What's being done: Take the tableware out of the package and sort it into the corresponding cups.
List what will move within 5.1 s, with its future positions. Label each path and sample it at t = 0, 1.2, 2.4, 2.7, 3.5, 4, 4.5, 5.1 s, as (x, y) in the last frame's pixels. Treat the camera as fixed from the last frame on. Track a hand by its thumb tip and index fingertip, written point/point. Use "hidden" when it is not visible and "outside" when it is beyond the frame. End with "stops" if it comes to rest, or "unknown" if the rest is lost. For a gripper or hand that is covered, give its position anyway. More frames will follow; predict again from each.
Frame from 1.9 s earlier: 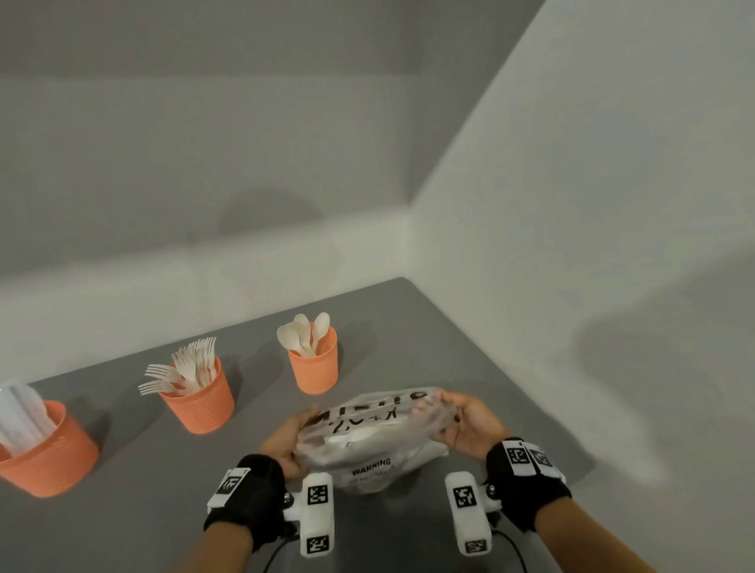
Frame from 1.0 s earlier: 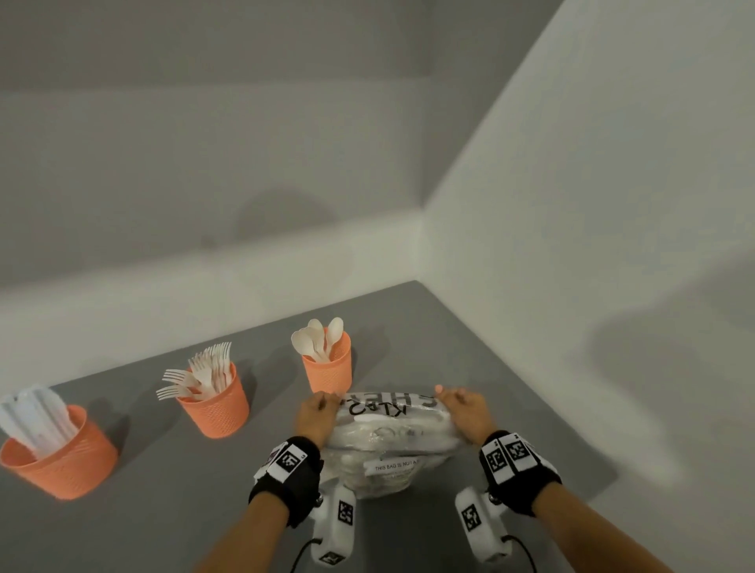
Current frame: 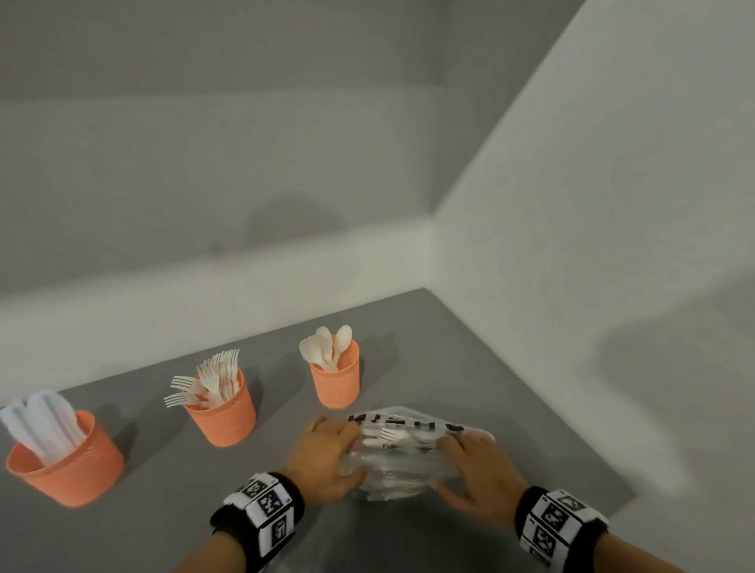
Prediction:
clear plastic cutlery bag: (403, 452) (421, 430) (444, 421) (446, 428) (455, 411) stops
bunch of mixed white cutlery: hidden (401, 429) (436, 392) (428, 374) (271, 388) (179, 426) (214, 410) (210, 421)
left hand: (369, 471)/(359, 451) (364, 432)/(374, 394) (388, 409)/(391, 370) (396, 405)/(402, 373) (248, 424)/(281, 413) (203, 475)/(175, 502) (154, 444)/(145, 443) (126, 365)/(129, 371)
right hand: (432, 481)/(439, 463) (409, 454)/(416, 411) (439, 412)/(438, 396) (426, 397)/(422, 386) (243, 399)/(250, 395) (132, 463)/(134, 473) (190, 436)/(203, 424) (204, 452)/(199, 449)

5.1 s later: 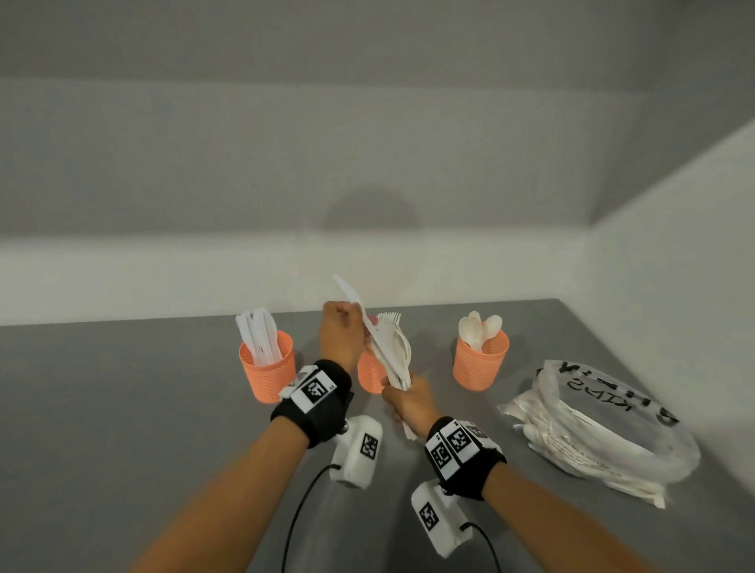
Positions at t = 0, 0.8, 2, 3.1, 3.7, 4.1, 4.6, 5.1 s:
bunch of mixed white cutlery: (395, 366) (378, 379) (378, 368) (368, 354) (356, 350) (357, 350) (363, 345) (372, 351)
few white plastic knives: (357, 307) (349, 365) (329, 368) (312, 347) (303, 326) (294, 336) (256, 321) (244, 324)
left hand: (352, 303)/(354, 309) (393, 345)/(389, 350) (319, 327)/(335, 342) (314, 306)/(323, 313) (318, 306)/(315, 312) (292, 311)/(306, 322) (272, 296)/(270, 322) (295, 295)/(297, 299)
right hand: (386, 391)/(386, 387) (348, 392)/(356, 401) (365, 352)/(361, 366) (353, 348)/(344, 345) (343, 335)/(340, 348) (342, 341)/(341, 346) (352, 353)/(344, 344) (356, 344)/(365, 357)

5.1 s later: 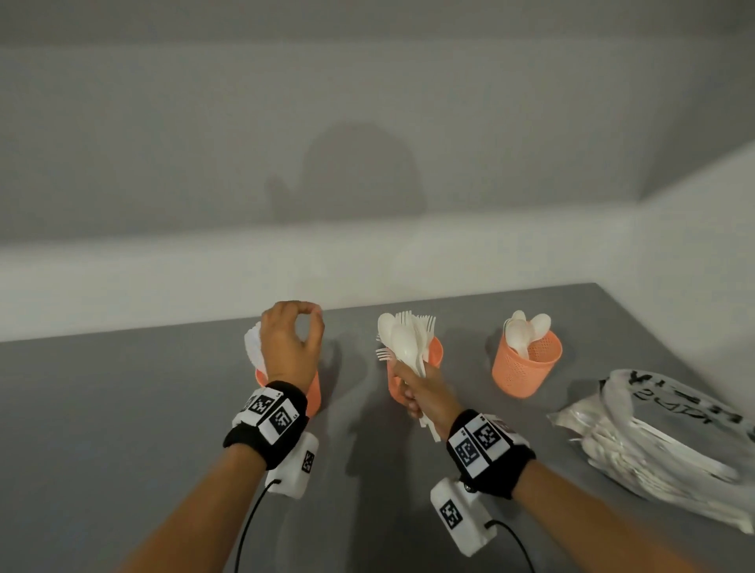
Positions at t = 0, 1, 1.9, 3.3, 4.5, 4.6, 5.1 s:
bunch of mixed white cutlery: (412, 370) (456, 391) (511, 388) (524, 367) (557, 343) (571, 331) (552, 323)
few white plastic forks: hidden hidden (451, 371) (488, 395) (489, 324) (463, 312) (411, 318)
left hand: (317, 309)/(319, 312) (460, 357)/(445, 350) (432, 332)/(451, 339) (523, 347)/(515, 377) (515, 296)/(518, 320) (480, 277)/(483, 310) (418, 293)/(423, 318)
right hand: (392, 362)/(405, 379) (438, 392)/(438, 405) (507, 369)/(493, 384) (527, 375)/(512, 387) (552, 314)/(530, 309) (575, 282)/(556, 295) (562, 289)/(551, 306)

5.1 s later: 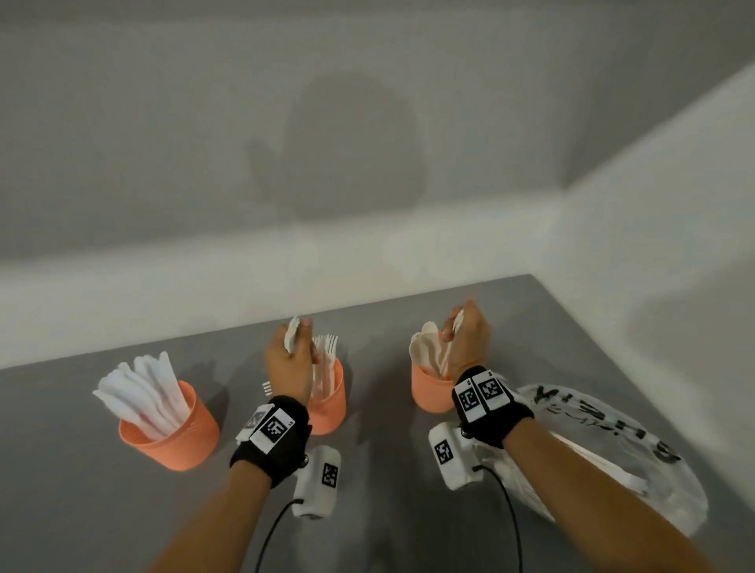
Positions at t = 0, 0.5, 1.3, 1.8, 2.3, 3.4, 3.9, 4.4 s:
clear plastic cutlery bag: (608, 455) (608, 455) (554, 464) (581, 460) (598, 463) (614, 489) (608, 509) (608, 509)
bunch of mixed white cutlery: (452, 339) (429, 347) hidden hidden hidden hidden hidden hidden
few white plastic forks: (294, 346) (320, 349) hidden hidden hidden hidden hidden hidden
bunch of mixed white cutlery: hidden hidden hidden hidden (539, 441) (568, 438) (618, 396) (435, 437)
left hand: (302, 316)/(308, 344) (326, 355)/(326, 353) (453, 395)/(431, 348) (556, 444)/(553, 430) (521, 454)/(516, 414) (537, 464)/(514, 418) (513, 439)/(533, 443) (415, 494)/(447, 501)
right hand: (461, 300)/(449, 320) (450, 322)/(443, 312) (554, 383)/(547, 395) (575, 509)/(559, 440) (567, 456)/(553, 439) (582, 469)/(568, 446) (579, 383)/(598, 390) (395, 432)/(405, 428)

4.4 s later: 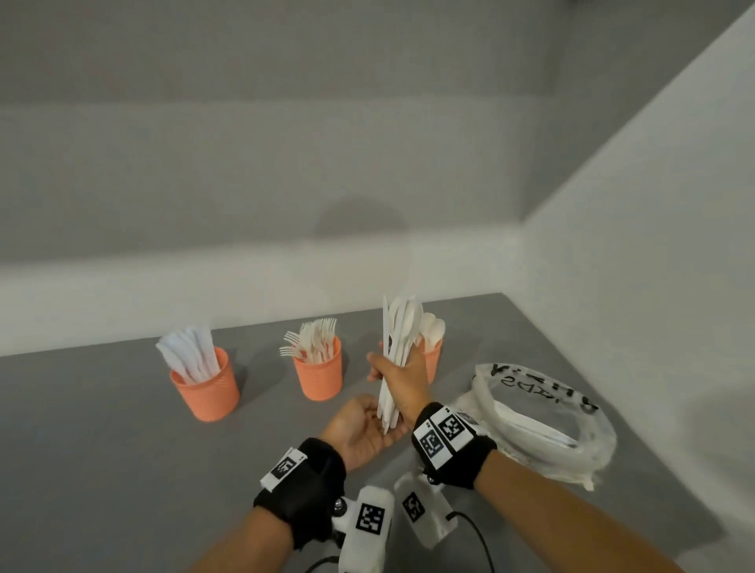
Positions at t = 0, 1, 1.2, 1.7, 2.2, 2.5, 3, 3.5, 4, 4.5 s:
bunch of mixed white cutlery: (398, 358) (333, 354) (337, 361) (321, 374) (325, 372) (328, 370) (334, 366) (325, 368) (344, 361) (329, 362)
few white plastic knives: hidden hidden hidden hidden (289, 344) (295, 342) (269, 343) (280, 369) (275, 356) (283, 334)
left hand: (384, 402)/(405, 402) (334, 408)/(335, 417) (302, 365)/(299, 368) (311, 351)/(304, 366) (311, 351)/(310, 365) (313, 351)/(314, 356) (266, 320)/(272, 331) (309, 342)/(307, 355) (276, 327)/(285, 344) (308, 321)/(305, 337)
right hand: (372, 356)/(377, 349) (304, 359)/(304, 369) (319, 372)/(316, 370) (300, 375)/(299, 385) (316, 355)/(302, 369) (313, 359)/(306, 362) (324, 358)/(315, 369) (306, 354)/(296, 371) (332, 369)/(328, 367) (320, 357)/(307, 363)

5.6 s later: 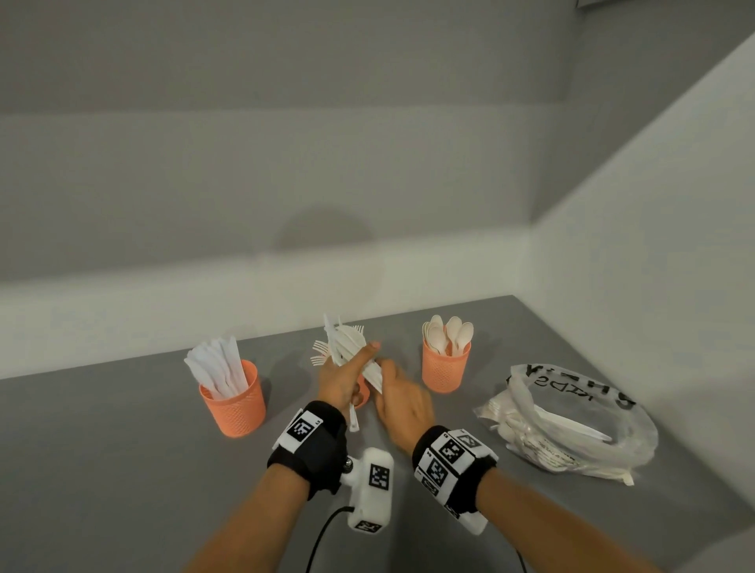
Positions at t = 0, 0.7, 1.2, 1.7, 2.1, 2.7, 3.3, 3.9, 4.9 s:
bunch of mixed white cutlery: (363, 360) (369, 379) (387, 364) (379, 364) (368, 356) (355, 355) (354, 356) (393, 371) (420, 386)
few white plastic knives: (341, 372) (337, 372) (342, 352) (344, 361) (225, 326) (226, 350) hidden hidden hidden
few white plastic forks: hidden hidden hidden hidden hidden hidden hidden (371, 357) (360, 371)
left hand: (378, 344)/(369, 361) (378, 344)/(367, 372) (364, 332)/(364, 346) (349, 336)/(357, 354) (243, 305)/(241, 331) (248, 340)/(235, 347) (333, 330)/(332, 330) (355, 337)/(363, 340) (356, 345)/(367, 351)
right hand: (374, 380)/(376, 359) (354, 397)/(352, 396) (386, 336)/(363, 364) (370, 346)/(360, 370) (375, 330)/(349, 356) (362, 335)/(336, 356) (355, 341)/(341, 351) (388, 356)/(370, 372) (406, 373)/(404, 394)

